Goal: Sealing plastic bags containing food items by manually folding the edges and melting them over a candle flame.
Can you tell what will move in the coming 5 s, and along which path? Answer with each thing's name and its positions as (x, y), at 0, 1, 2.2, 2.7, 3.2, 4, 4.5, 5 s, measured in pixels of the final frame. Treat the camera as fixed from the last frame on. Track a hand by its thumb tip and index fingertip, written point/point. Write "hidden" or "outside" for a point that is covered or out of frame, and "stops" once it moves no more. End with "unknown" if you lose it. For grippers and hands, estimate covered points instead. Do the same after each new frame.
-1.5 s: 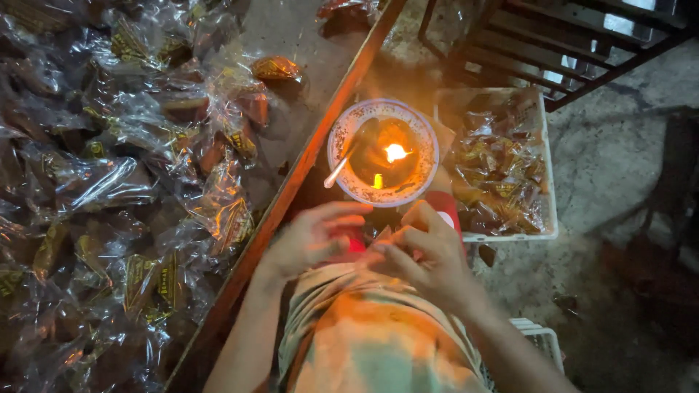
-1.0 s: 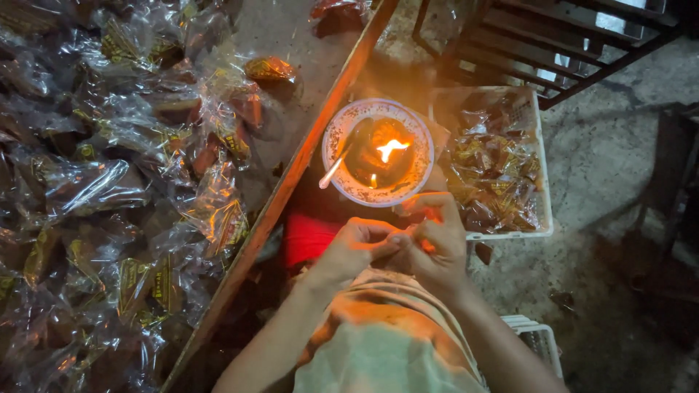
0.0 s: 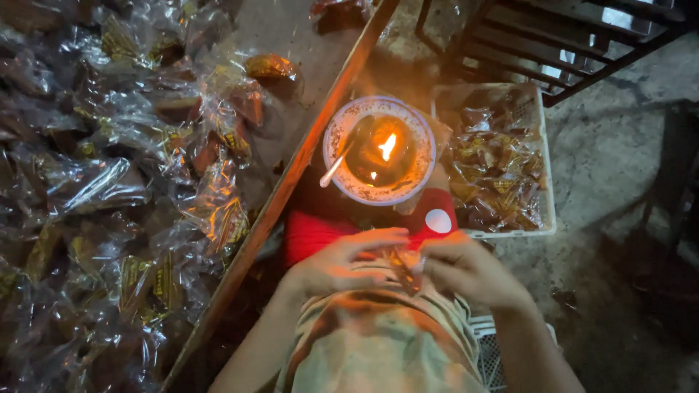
clear plastic food packet with yellow label: (402, 265) (404, 230) (380, 207) (377, 206) (390, 229) (466, 244) hidden hidden
clear plastic food packet with yellow label: (230, 135) (230, 135) (230, 135) (230, 135) (230, 135) (222, 133) (346, 222) (386, 238)
left hand: (388, 289)/(401, 245) (386, 230)/(390, 227) (401, 195)/(391, 217) (393, 178)/(390, 193) (397, 247)/(396, 213) (244, 142)/(209, 121) (361, 246)/(352, 206) (384, 224)/(385, 228)
right hand: (414, 268)/(427, 286) (444, 200)/(439, 208) (485, 195)/(487, 188) (437, 209)/(436, 205) (404, 212)/(410, 226) (485, 212)/(468, 207) (368, 239)/(375, 198) (423, 229)/(421, 183)

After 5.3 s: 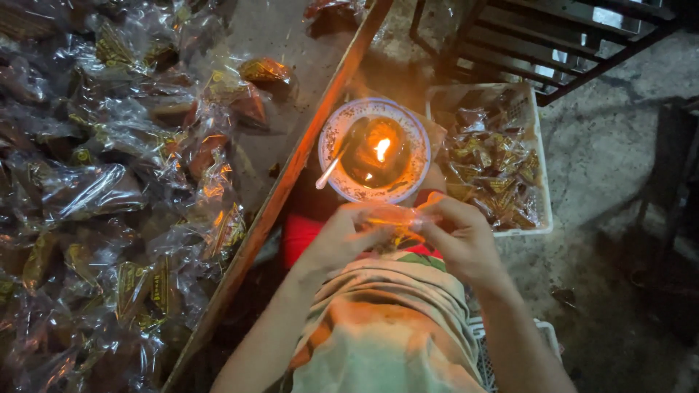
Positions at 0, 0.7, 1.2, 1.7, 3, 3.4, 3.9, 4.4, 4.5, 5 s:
clear plastic food packet with yellow label: (391, 227) (392, 215) (396, 226) (391, 215) (394, 226) (378, 201) (398, 208) (410, 236) (418, 242) (466, 198)
left hand: (404, 224)/(405, 223) (387, 223)/(391, 204) (390, 219)/(398, 208) (373, 211)/(383, 205) (398, 231)/(393, 203) (394, 184)/(396, 208) (410, 214)/(402, 219) (400, 254)/(425, 210) (406, 259)/(429, 203) (245, 113)/(246, 72)
right hand: (410, 228)/(413, 217) (424, 211)/(435, 183) (429, 208)/(436, 191) (438, 203)/(431, 201) (409, 215)/(419, 208) (482, 189)/(489, 181) (408, 205)/(410, 201) (398, 239)/(403, 235) (403, 247)/(408, 246) (493, 199)/(492, 203)

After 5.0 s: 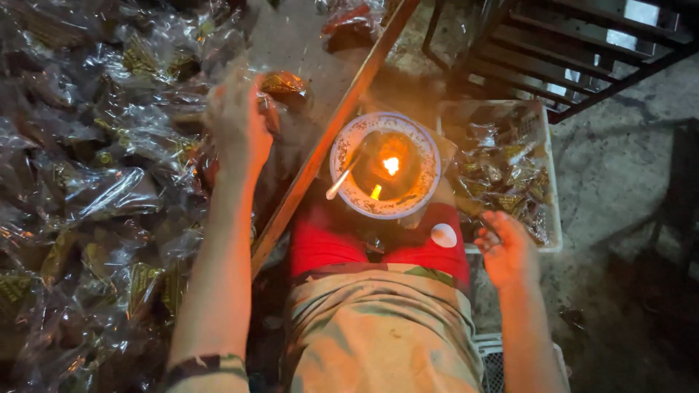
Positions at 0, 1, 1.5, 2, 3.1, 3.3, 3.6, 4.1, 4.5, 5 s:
clear plastic food packet with yellow label: (260, 109) (380, 224) (372, 251) (412, 237) (392, 245) (407, 260) (394, 248) (396, 253) (405, 236) (385, 216)
left hand: (263, 122)/(266, 84) (361, 202)/(365, 206) (349, 211)/(382, 204) (392, 226)/(390, 217) (388, 229)/(395, 228) (403, 245)/(408, 246) (392, 243)/(390, 233) (380, 238)/(391, 231) (377, 239)/(389, 223) (404, 202)/(397, 224)
right hand: (503, 215)/(502, 219) (366, 245)/(380, 201) (404, 258)/(399, 269) (424, 249)/(425, 204) (410, 251)/(418, 223) (425, 238)/(421, 230) (452, 243)/(454, 201) (435, 242)/(425, 246) (438, 226)/(434, 214) (491, 207)/(489, 197)

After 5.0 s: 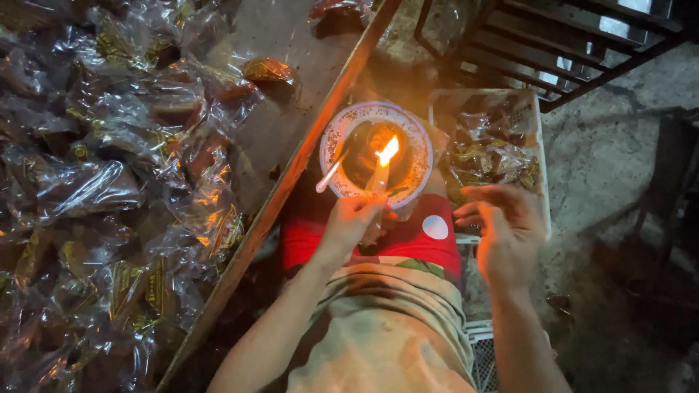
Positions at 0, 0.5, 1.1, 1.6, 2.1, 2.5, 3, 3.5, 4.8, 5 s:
clear plastic food packet with yellow label: (375, 213) (395, 218) (403, 244) (492, 208) hidden hidden hidden hidden hidden hidden
clear plastic packet of orange-brown food: (268, 70) (268, 70) (268, 70) (268, 75) (262, 90) (350, 241) (380, 247) (397, 234) (387, 237) (399, 247)
left hand: (394, 198)/(386, 221) (405, 214)/(400, 225) (387, 248)/(410, 210) (257, 110)/(269, 72) (261, 87)/(238, 77) (341, 225)/(343, 226) (362, 230)/(367, 221) (394, 247)/(395, 220) (395, 258)/(393, 219) (400, 260)/(406, 223)
right hand: (481, 203)/(480, 193) (416, 210)/(418, 202) (404, 226)/(403, 237) (511, 198)/(510, 200) (466, 227)/(464, 225) (365, 238)/(378, 239) (420, 236)/(411, 239) (413, 221)/(408, 212) (396, 232)/(406, 238) (391, 248)/(397, 242)

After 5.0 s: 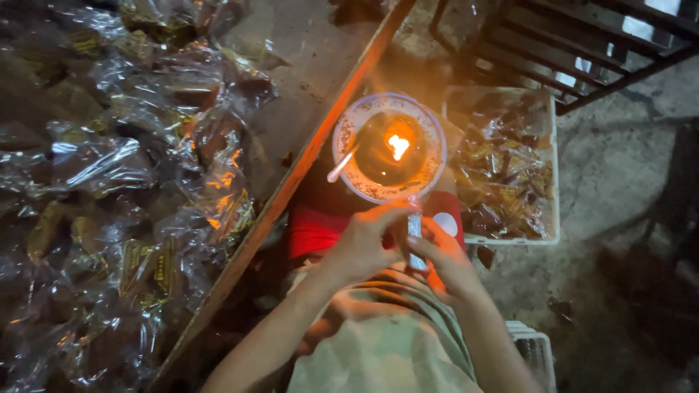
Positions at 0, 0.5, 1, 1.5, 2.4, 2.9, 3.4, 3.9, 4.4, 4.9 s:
clear plastic packet of reddish-brown food: (220, 134) (199, 125) (194, 99) (295, 168) (379, 228) (375, 289) (412, 242) (400, 227) (394, 219) (405, 225)
left hand: (412, 251)/(420, 214) (231, 136)/(228, 117) (208, 127)/(196, 104) (289, 176)/(296, 163) (372, 211)/(377, 209) (324, 210)/(334, 188) (398, 250)/(396, 248) (389, 236)/(386, 233) (385, 213)/(374, 213) (402, 234)/(404, 209)
right hand: (403, 239)/(408, 234) (504, 208)/(507, 212) (476, 216)/(472, 214) (406, 228)/(414, 193) (400, 226)/(405, 226) (416, 270)/(417, 266) (415, 227)/(435, 209) (413, 235)/(422, 224) (406, 219)/(419, 221) (413, 217)/(432, 237)

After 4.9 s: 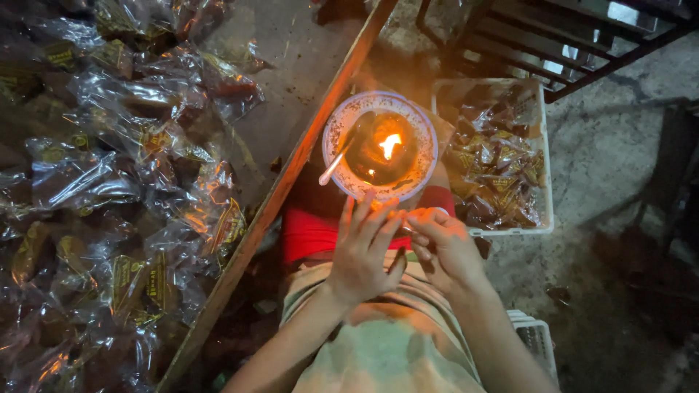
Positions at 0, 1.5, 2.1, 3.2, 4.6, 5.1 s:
clear plastic packet of reddish-brown food: (400, 227) (432, 248) hidden hidden hidden hidden
clear plastic food packet with yellow label: (225, 224) (225, 224) (266, 215) (404, 223) (401, 218) (384, 199)
left hand: (398, 236)/(398, 211) (401, 250)/(405, 197) (264, 218)/(283, 220) (393, 240)/(392, 223) (412, 222)/(402, 203) (401, 172)/(400, 197)
right hand: (408, 217)/(428, 236) (427, 230)/(424, 235) (382, 262)/(407, 201) (439, 219)/(438, 216) (425, 209)/(442, 227) (467, 211)/(469, 224)

